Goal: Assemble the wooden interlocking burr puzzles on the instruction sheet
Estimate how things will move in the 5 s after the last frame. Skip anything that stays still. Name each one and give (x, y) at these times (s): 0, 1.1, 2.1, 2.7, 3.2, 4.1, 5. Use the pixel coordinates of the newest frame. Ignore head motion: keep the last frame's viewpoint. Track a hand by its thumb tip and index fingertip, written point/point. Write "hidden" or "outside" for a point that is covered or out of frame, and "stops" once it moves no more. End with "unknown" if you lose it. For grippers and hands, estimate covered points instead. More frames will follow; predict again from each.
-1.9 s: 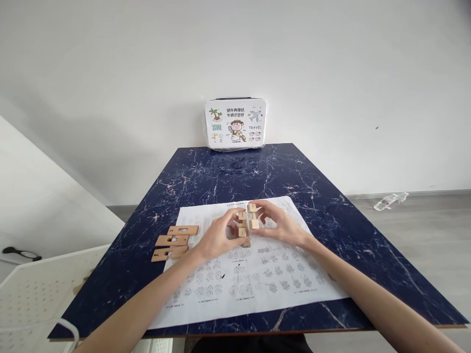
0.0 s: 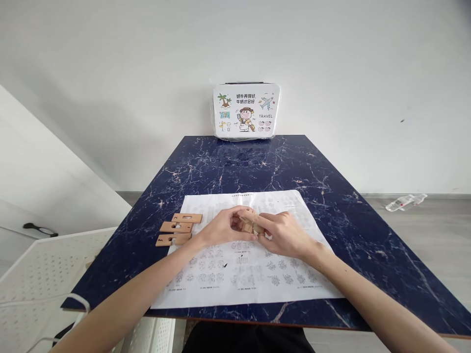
small notched wooden block: (252, 227) (243, 215) (258, 210) (263, 206) (265, 201) (254, 210) (247, 221)
small notched wooden block: (246, 225) (246, 208) (229, 202) (235, 202) (236, 202) (245, 209) (243, 217)
small notched wooden block: (250, 228) (250, 228) (241, 206) (245, 210) (245, 212) (251, 215) (246, 222)
left hand: (259, 240)/(258, 221) (253, 227)/(250, 197) (227, 189)/(248, 205) (242, 200)/(249, 210) (245, 203)/(246, 207) (250, 212)/(249, 202) (258, 235)/(254, 207)
right hand: (261, 232)/(240, 211) (259, 219)/(253, 194) (255, 225)/(251, 197) (268, 209)/(253, 201) (273, 196)/(257, 201) (259, 209)/(248, 210) (253, 215)/(239, 221)

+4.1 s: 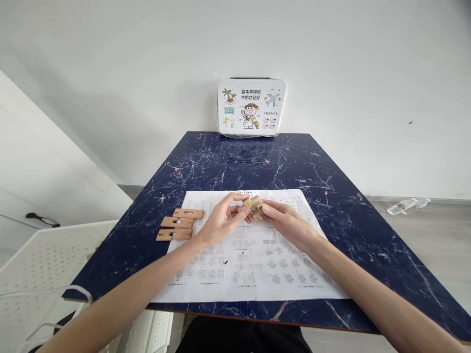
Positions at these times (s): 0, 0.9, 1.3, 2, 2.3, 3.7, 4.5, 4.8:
small notched wooden block: (257, 208) (250, 218) (249, 215) (251, 224) (265, 193) (288, 190) stops
small notched wooden block: (248, 206) (246, 215) (246, 212) (248, 224) (265, 193) (288, 191) stops
small notched wooden block: (255, 212) (249, 219) (249, 216) (251, 225) (265, 194) (288, 192) stops
flat slotted wooden plank: (188, 213) (188, 213) (188, 213) (188, 213) (188, 213) (203, 212) (240, 212) (240, 211)
flat slotted wooden plank: (177, 223) (177, 223) (177, 223) (177, 223) (177, 223) (195, 221) (236, 221) (235, 219)
flat slotted wooden plank: (174, 234) (174, 234) (174, 234) (174, 234) (174, 234) (194, 231) (235, 230) (235, 231)
left hand: (253, 210)/(251, 200) (260, 233)/(257, 204) (259, 231)/(255, 203) (259, 245)/(261, 211) (256, 226)/(251, 190) (198, 229)/(202, 204) (238, 208)/(235, 210) (239, 209)/(235, 210)
right hand: (262, 207)/(251, 207) (256, 213)/(241, 218) (262, 206)/(243, 217) (258, 216)/(265, 232) (270, 195)/(272, 212) (257, 207)/(263, 220) (247, 221)/(251, 229) (245, 232)/(246, 233)

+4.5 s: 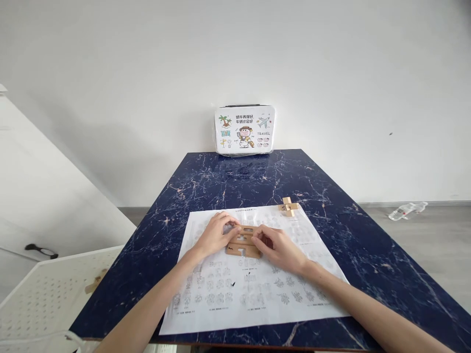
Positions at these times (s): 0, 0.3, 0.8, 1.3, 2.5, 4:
flat slotted wooden plank: (246, 230) (245, 229) (242, 218) (240, 213) (243, 216) (245, 217)
flat slotted wooden plank: (243, 250) (242, 251) (244, 256) (246, 255) (254, 221) (252, 221)
left hand: (243, 227)/(241, 228) (244, 228)/(240, 229) (236, 217)/(237, 221) (232, 214)/(233, 218) (241, 227)/(238, 227) (244, 232)/(239, 232)
right hand: (253, 239)/(257, 247) (252, 251)/(253, 252) (250, 260)/(252, 252) (250, 260)/(260, 261) (258, 225)/(267, 241) (254, 227)/(264, 242)

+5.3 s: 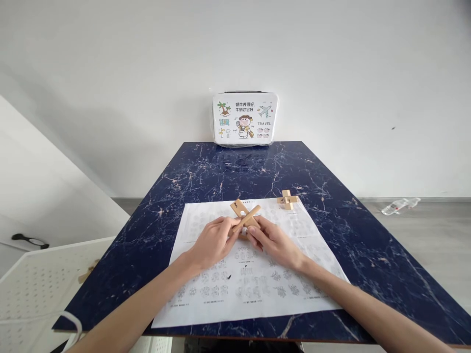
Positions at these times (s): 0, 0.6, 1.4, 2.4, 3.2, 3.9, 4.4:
flat slotted wooden plank: (247, 218) (249, 220) (266, 202) (257, 209) (257, 209) (252, 215) (249, 219)
flat slotted wooden plank: (242, 233) (242, 233) (245, 226) (247, 206) (251, 209) (254, 214) (251, 217)
flat slotted wooden plank: (244, 214) (245, 213) (264, 197) (252, 204) (252, 205) (250, 208) (249, 210)
left hand: (238, 231)/(241, 227) (239, 231)/(244, 227) (241, 227)/(238, 230) (240, 223)/(247, 203) (241, 226)/(247, 208) (243, 230)/(249, 211) (236, 217)/(244, 215)
right hand: (250, 226)/(254, 239) (250, 226)/(256, 240) (267, 205)/(262, 214) (259, 212)/(255, 223) (261, 211)/(257, 223) (260, 218)/(259, 226) (259, 219)/(261, 233)

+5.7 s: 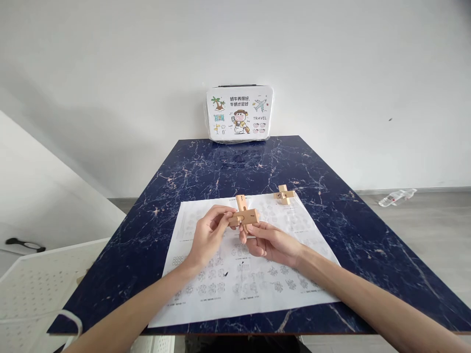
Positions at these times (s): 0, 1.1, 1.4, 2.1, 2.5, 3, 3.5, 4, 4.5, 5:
flat slotted wooden plank: (241, 220) (240, 227) (241, 221) (241, 228) (235, 225) (261, 201) (280, 205) stops
flat slotted wooden plank: (246, 218) (248, 225) (248, 220) (249, 226) (244, 222) (260, 202) (283, 203) stops
flat slotted wooden plank: (243, 214) (241, 220) (244, 218) (245, 226) (242, 225) (260, 202) (280, 206) stops
left hand: (233, 213)/(236, 214) (240, 224)/(248, 217) (238, 222)/(242, 203) (246, 243)/(242, 210) (241, 236)/(240, 212) (237, 225)/(233, 203) (234, 238)/(237, 249) stops
right hand: (246, 227)/(242, 234) (246, 236)/(245, 262) (248, 231)/(247, 255) (250, 236)/(265, 258) (249, 236)/(262, 260) (258, 207)/(258, 225) (241, 232)/(249, 243) (245, 220)/(252, 235) (247, 219)/(255, 232) (244, 226)/(252, 239)

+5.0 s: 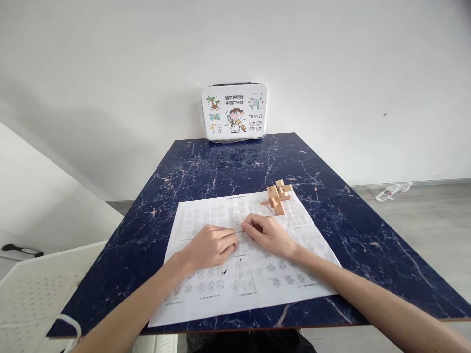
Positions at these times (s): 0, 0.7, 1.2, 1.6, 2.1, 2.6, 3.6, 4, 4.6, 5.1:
flat slotted wooden plank: (274, 200) (274, 200) (274, 200) (274, 200) (275, 197) (259, 196) (237, 223) (234, 227) (234, 226) (231, 223)
flat slotted wooden plank: (277, 198) (277, 198) (277, 198) (277, 198) (278, 197) (258, 197) (236, 220) (233, 225) (234, 223) (232, 221)
flat slotted wooden plank: (276, 201) (276, 201) (276, 201) (276, 201) (275, 197) (259, 199) (234, 223) (232, 228) (232, 226) (229, 224)
left hand: (232, 239)/(234, 251) (233, 239)/(233, 250) (233, 238)/(233, 250) (232, 239)/(233, 250) (232, 239)/(232, 250) (226, 235)/(231, 246) (237, 229)/(235, 211) (247, 256)/(241, 209) (246, 252)/(239, 210) (246, 251)/(236, 205)
right hand: (241, 224)/(249, 236) (242, 225)/(249, 236) (242, 224)/(249, 236) (242, 223)/(249, 235) (264, 194)/(259, 209) (252, 206)/(259, 220) (247, 223)/(256, 240) (245, 228)/(251, 248) (244, 226)/(261, 248) (245, 222)/(252, 242)

